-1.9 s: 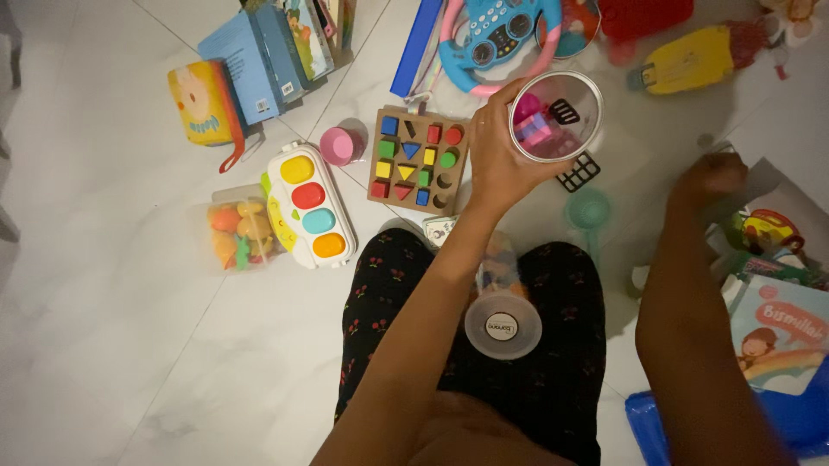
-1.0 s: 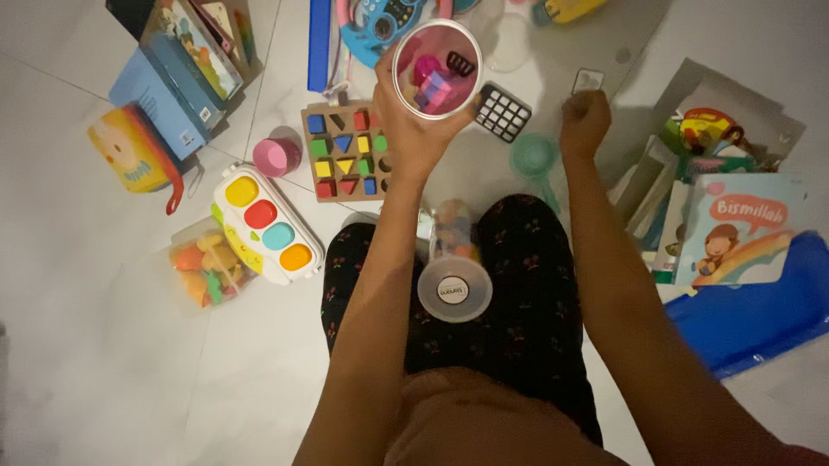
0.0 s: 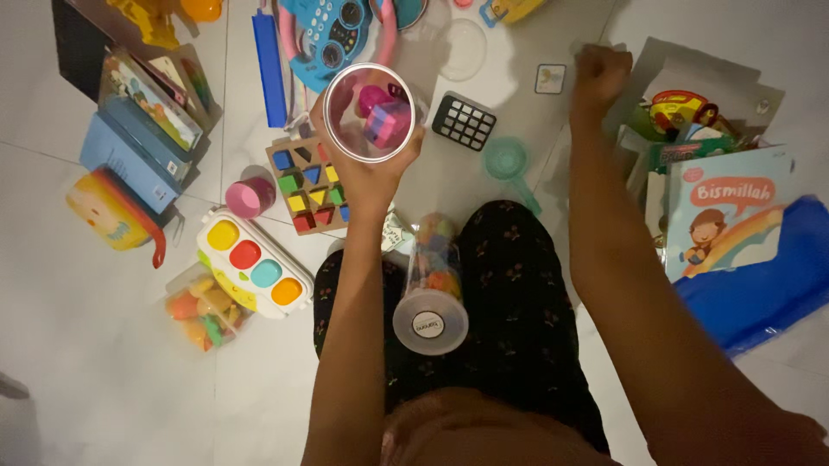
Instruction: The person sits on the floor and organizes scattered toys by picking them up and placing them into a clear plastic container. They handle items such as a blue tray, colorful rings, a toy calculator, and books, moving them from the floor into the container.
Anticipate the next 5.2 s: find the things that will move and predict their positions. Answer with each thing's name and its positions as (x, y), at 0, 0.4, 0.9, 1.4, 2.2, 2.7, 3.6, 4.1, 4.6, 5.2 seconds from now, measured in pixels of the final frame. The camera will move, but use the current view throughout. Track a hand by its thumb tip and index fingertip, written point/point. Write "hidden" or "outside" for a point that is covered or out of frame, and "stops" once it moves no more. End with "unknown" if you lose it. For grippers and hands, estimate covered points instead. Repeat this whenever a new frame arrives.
small round colorful zip pouch: (409, 10) (409, 10) (409, 10) (409, 10) (409, 10) (401, 13) outside (175, 50) (228, 351) (260, 381)
left hand: (419, 132)/(337, 86) (425, 129)/(345, 83) (405, 161)/(321, 118) (315, 179)/(345, 159) (353, 49)/(342, 22) (414, 47)/outside (390, 40)/outside (188, 64)/outside (295, 331)/(207, 294) (308, 379)/(223, 344)
right hand: (582, 51)/(589, 41) (572, 57)/(588, 53) (476, 139)/(471, 131) (447, 158)/(453, 153) (393, 19)/outside outside outside (215, 33)/(234, 23) (238, 359)/(215, 331) (289, 368)/(281, 360)

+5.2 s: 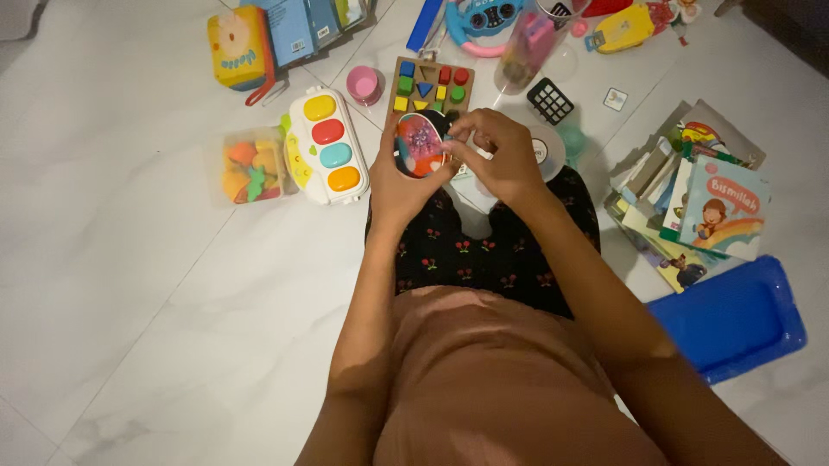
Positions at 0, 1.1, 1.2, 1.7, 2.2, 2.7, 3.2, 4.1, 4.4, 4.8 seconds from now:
small round colorful zip pouch: (422, 144) (509, 157) (527, 169) (534, 171) (521, 156) (490, 126) (481, 119) (503, 129) (517, 151) (497, 157)
left hand: (453, 167)/(397, 115) (541, 192)/(514, 113) (554, 209)/(531, 120) (559, 205)/(529, 129) (550, 184)/(516, 112) (520, 143)/(492, 78) (512, 124)/(479, 70) (527, 145)/(487, 59) (525, 169)/(500, 66) (509, 177)/(469, 79)
right hand: (446, 149)/(456, 130) (546, 136)/(548, 128) (557, 123)/(558, 117) (588, 123)/(571, 93) (583, 117)/(578, 93) (587, 100)/(586, 98) (573, 81)/(579, 80) (533, 79)/(521, 85) (516, 98)/(504, 115) (493, 108)/(482, 122)

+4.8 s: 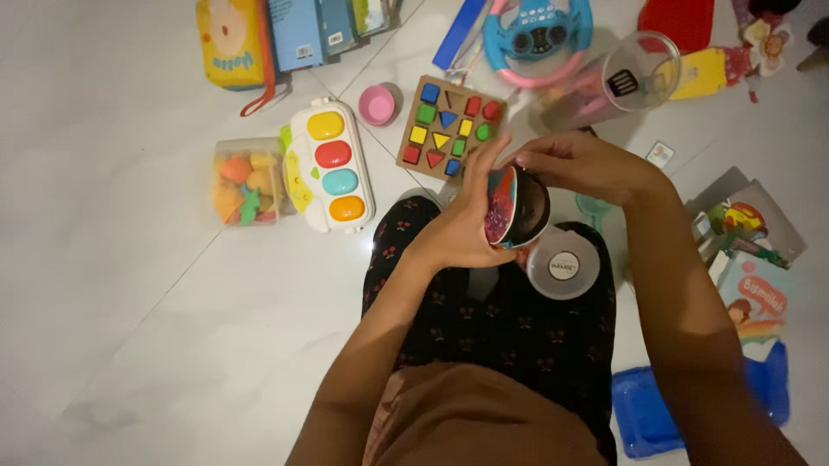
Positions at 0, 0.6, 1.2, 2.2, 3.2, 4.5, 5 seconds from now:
small round colorful zip pouch: (516, 206) (414, 188) (349, 164) (343, 114) stops
stack of books with light blue cover: (317, 26) (317, 26) (317, 26) outside outside outside hidden
left hand: (526, 253)/(502, 134) (461, 217)/(426, 142) (389, 191)/(343, 160) (342, 71)/(314, 41) (336, 85)/(308, 91) outside unknown
right hand: (524, 160)/(507, 165) (437, 161)/(442, 150) (402, 88)/(405, 69) (349, 16)/(361, 15) (377, 50)/(383, 26) (468, 12)/outside unknown

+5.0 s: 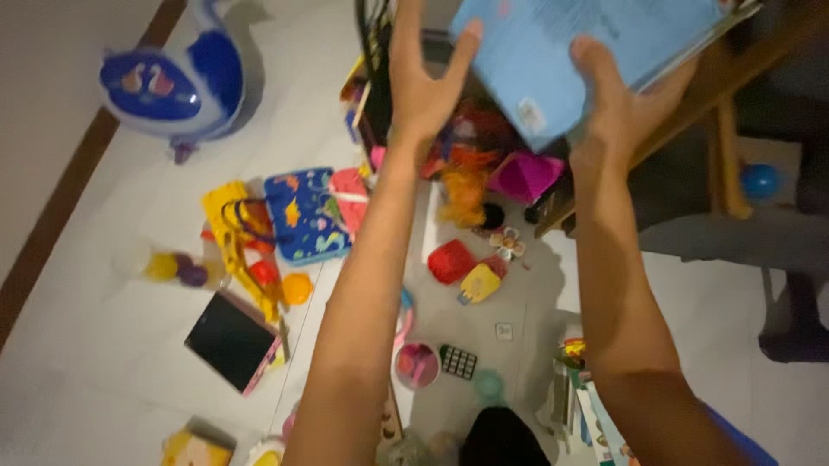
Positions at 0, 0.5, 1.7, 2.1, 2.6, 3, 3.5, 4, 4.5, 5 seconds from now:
stack of books with light blue cover: (589, 54) outside hidden hidden hidden hidden hidden hidden hidden (626, 16)
black toy pot with red handles: (490, 216) (490, 216) (490, 216) (490, 216) (489, 243) (489, 261) (472, 283) stops
blue dinosaur bag: (308, 215) (308, 215) (308, 215) (308, 215) (308, 215) (308, 215) (308, 215) (307, 219) (277, 202) (208, 194)
pink xylophone bus toy: (351, 199) (351, 199) (351, 199) (351, 199) (351, 199) (351, 199) (312, 216) (324, 194) (326, 210) (424, 98)
left hand: (485, 45)/outside (555, 64)/(551, 32) (450, 190)/(444, 177) (388, 308)/(386, 296) (375, 339)/(372, 330) (369, 345)/(365, 333) (315, 317)/(308, 307) (312, 247)/(306, 254) (289, 243)/(273, 243) (222, 281)/(197, 276)
right hand: (586, 66)/(673, 29) outside (496, 267)/(505, 258) (475, 292)/(474, 282) (492, 256)/(497, 236) (483, 294)/(495, 277) (381, 249)/(370, 228) (394, 256)/(382, 243) (420, 270)/(422, 248) (531, 198)/(542, 158)

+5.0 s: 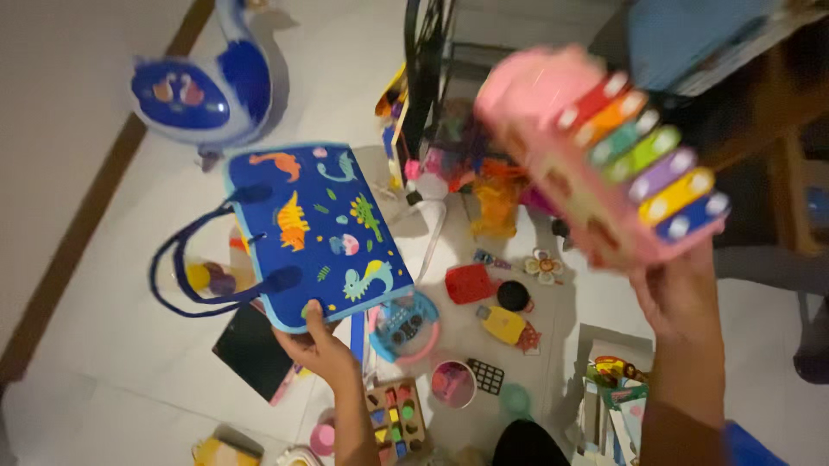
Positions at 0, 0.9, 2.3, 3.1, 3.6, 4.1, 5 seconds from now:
blue dinosaur bag: (317, 233) outside (757, 38) hidden hidden hidden hidden
pink xylophone bus toy: (602, 158) outside (584, 193) (500, 99) (484, 107) (525, 95) hidden
left hand: (311, 304)/(284, 297) outside (541, 176)/(515, 175) (454, 271)/(441, 260) (437, 310)/(430, 299) (362, 298)/(338, 301) (405, 339)/(376, 328)
right hand: (663, 236)/(667, 184) outside (600, 256)/(606, 229) (516, 124)/(515, 119) (499, 105)/(505, 94) (489, 221)/(497, 205) (377, 238)/(377, 240)

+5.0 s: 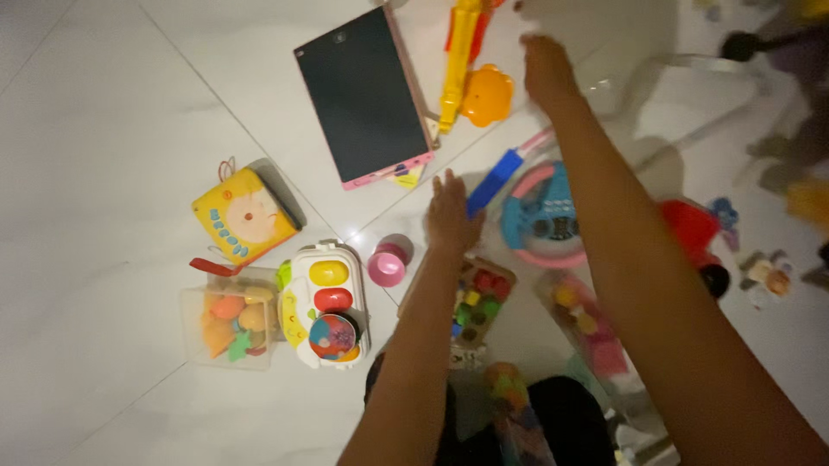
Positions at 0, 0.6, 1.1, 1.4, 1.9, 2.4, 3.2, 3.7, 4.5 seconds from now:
blue and pink toy steering wheel: (551, 215) (551, 215) (551, 215) (551, 215) (548, 167) (643, 193) outside outside hidden
left hand: (480, 212)/(456, 176) (470, 211)/(449, 176) (474, 215)/(441, 168) (500, 225)/(508, 188) (509, 205)/(511, 199) (584, 221)/(589, 206) (815, 221)/outside (747, 182)/(808, 136) (632, 213)/(650, 195)
right hand: (528, 56)/(522, 57) (529, 74)/(530, 68) (734, 339)/(747, 317) (740, 347)/(750, 337) (752, 360)/(754, 350) (749, 317)/(743, 299) outside outside (719, 295)/(732, 252)

